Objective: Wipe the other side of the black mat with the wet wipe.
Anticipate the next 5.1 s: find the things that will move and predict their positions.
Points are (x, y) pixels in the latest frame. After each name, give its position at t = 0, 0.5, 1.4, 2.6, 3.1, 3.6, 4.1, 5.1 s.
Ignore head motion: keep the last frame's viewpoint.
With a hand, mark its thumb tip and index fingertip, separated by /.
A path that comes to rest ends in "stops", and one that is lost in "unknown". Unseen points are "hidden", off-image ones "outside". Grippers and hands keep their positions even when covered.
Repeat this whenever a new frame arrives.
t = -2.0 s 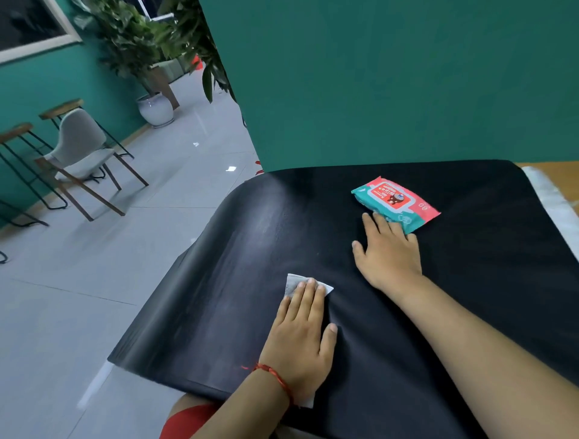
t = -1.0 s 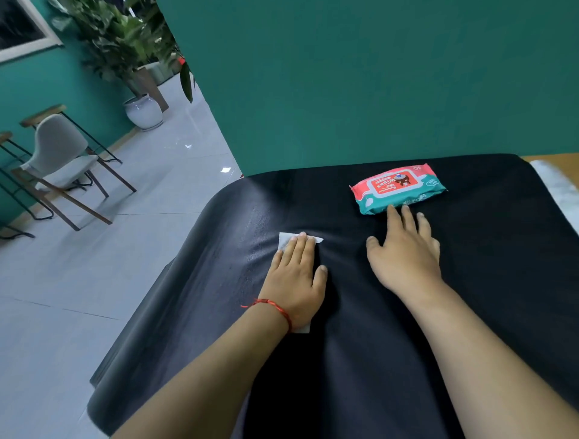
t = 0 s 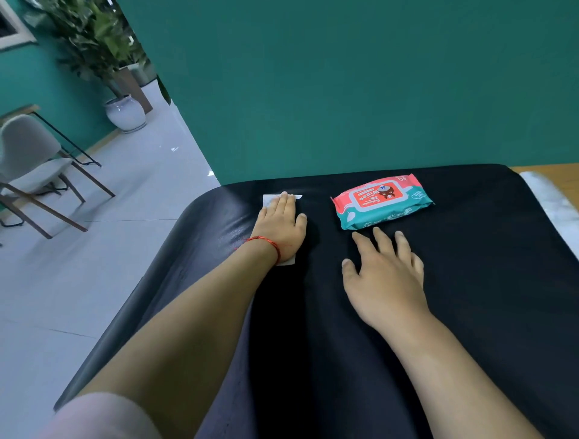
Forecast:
white wet wipe: (280, 204) (284, 185) (312, 184) (309, 217) (307, 246) (304, 290) (299, 347) (261, 419)
pink and teal wipes pack: (381, 201) (381, 201) (396, 197) (401, 189) stops
black mat: (326, 299) (326, 299) (326, 299) (326, 299) (326, 299) (326, 299) (326, 299) (326, 315)
left hand: (299, 214)/(290, 195) (300, 192)/(293, 177) (332, 192)/(321, 176) (331, 232)/(319, 209) (329, 270)/(319, 237) (332, 330)/(319, 279) (329, 406)/(318, 339) outside/(285, 425)
right hand: (349, 257)/(359, 229) (349, 251)/(358, 225) (343, 249)/(351, 215) (368, 242)/(381, 219) (367, 244)/(378, 223) (366, 245)/(378, 223) (365, 246)/(378, 225) (339, 259)/(355, 232)

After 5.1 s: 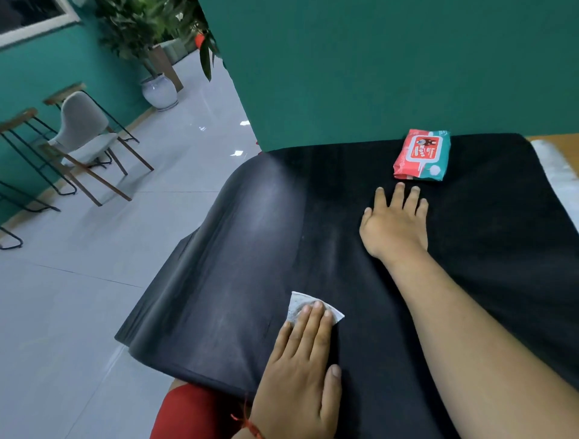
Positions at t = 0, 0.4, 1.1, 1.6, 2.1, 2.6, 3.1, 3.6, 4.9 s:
white wet wipe: (312, 309) (261, 304) (281, 302) (301, 264) (310, 236) (314, 211) (318, 183) (321, 160) (352, 148)
pink and teal wipes pack: (422, 155) (422, 155) (385, 157) (387, 158) (388, 157) (387, 159) (387, 160) (387, 160) (404, 147)
black mat: (353, 267) (316, 268) (331, 254) stops
left hand: (336, 367)/(329, 314) (273, 357)/(274, 308) (307, 357)/(297, 310) (321, 306)/(315, 264) (330, 264)/(325, 229) (334, 230)/(328, 203) (334, 196)/(328, 176) (336, 169)/(329, 153) (372, 152)/(363, 142)
right hand: (372, 208)/(387, 188) (327, 212)/(344, 192) (385, 196)/(386, 174) (400, 190)/(401, 174) (403, 192)/(396, 181) (413, 191)/(411, 175) (415, 188)/(421, 171) (418, 185)/(418, 173) (397, 180)/(393, 158)

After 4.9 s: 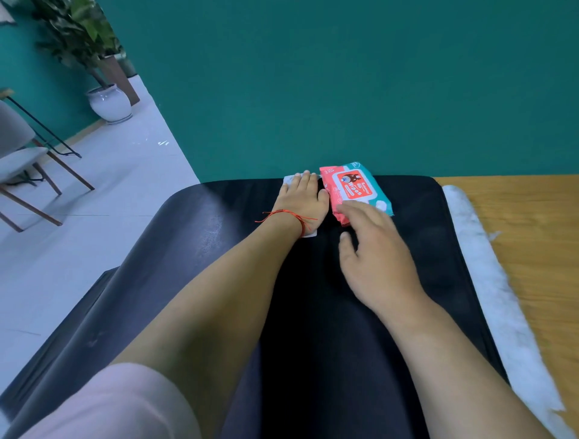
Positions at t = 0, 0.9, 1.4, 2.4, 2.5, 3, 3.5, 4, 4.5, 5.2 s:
white wet wipe: (299, 183) (292, 205) (287, 232) (270, 337) (267, 343) (270, 361) (249, 416) outside outside (314, 438)
pink and teal wipes pack: (355, 190) (360, 189) (358, 200) (358, 200) (358, 200) (358, 200) (358, 200) (358, 200) (352, 193) (397, 189)
black mat: (285, 303) (285, 303) (285, 303) (234, 320) (234, 323) (236, 307) stops
left hand: (321, 190)/(312, 176) (311, 221)/(302, 197) (309, 253)/(299, 223) (302, 394)/(292, 320) (300, 406)/(290, 326) (299, 432)/(290, 342) outside/(276, 397) outside outside outside
right hand: (346, 233)/(340, 204) (350, 234)/(357, 205) (352, 235)/(360, 207) (324, 284)/(330, 251) (323, 300)/(333, 266) (321, 312)/(334, 268) (315, 282)/(329, 247) (317, 286)/(329, 250) (362, 241)/(366, 215) (429, 231)/(424, 207)

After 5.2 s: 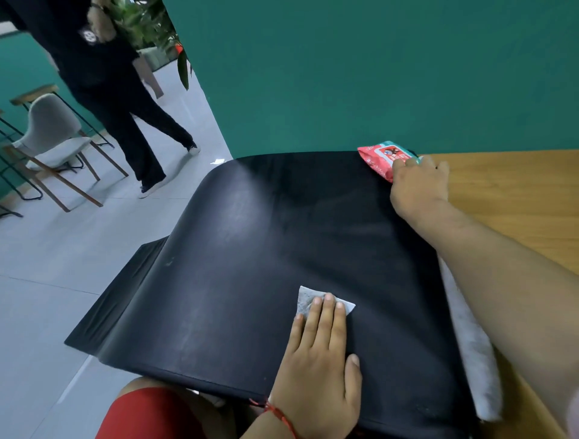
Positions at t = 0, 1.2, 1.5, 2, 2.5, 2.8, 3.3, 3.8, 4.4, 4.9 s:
white wet wipe: (323, 302) (335, 244) (334, 223) (329, 199) (329, 191) (329, 195) (328, 202) (330, 173) (331, 155) (350, 155)
pink and teal wipes pack: (388, 158) (472, 190) stops
left hand: (351, 361)/(338, 307) (360, 273)/(349, 237) (357, 248)/(346, 216) (348, 213)/(340, 190) (347, 200)/(339, 179) (347, 207)/(339, 187) (343, 220)/(341, 197) (345, 185)/(339, 169) (346, 160)/(340, 148) (367, 163)/(359, 150)
right hand: (410, 188)/(408, 172) (374, 206)/(365, 199) (375, 205)/(365, 198) (374, 205)/(365, 198) (372, 205)/(365, 198) (372, 205)/(365, 199) (370, 203)/(364, 198) (370, 203)/(365, 194) (372, 199)/(364, 194) (396, 187)/(382, 177)

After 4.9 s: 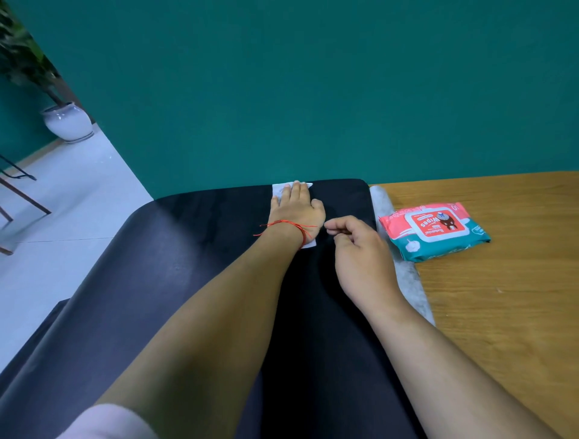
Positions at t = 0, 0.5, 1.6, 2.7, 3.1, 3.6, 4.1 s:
white wet wipe: (290, 191) (295, 197) (296, 247) (285, 367) outside outside outside
left hand: (311, 200)/(301, 183) (317, 209)/(306, 189) (320, 272)/(310, 238) (319, 437)/(308, 355) outside outside outside

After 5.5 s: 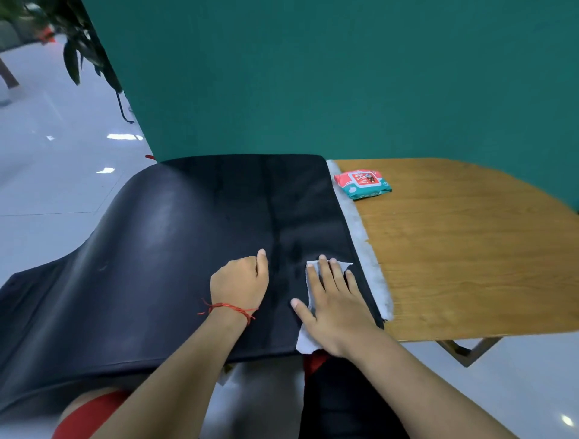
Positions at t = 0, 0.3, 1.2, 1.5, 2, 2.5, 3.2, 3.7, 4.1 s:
white wet wipe: (320, 300) (317, 287) (312, 249) (312, 277) (312, 272) (329, 253) (309, 273) (312, 321) (344, 299)
left hand: (257, 251)/(251, 285) (259, 261)/(258, 263) (270, 259)/(264, 241) stops
right hand: (298, 298)/(312, 262) (293, 279)/(309, 247) (302, 243)/(308, 223) (318, 274)/(312, 272) (317, 261)/(307, 252) (342, 241)/(337, 219) (312, 275)/(307, 276) (317, 329)/(318, 332) (350, 306)/(345, 304)

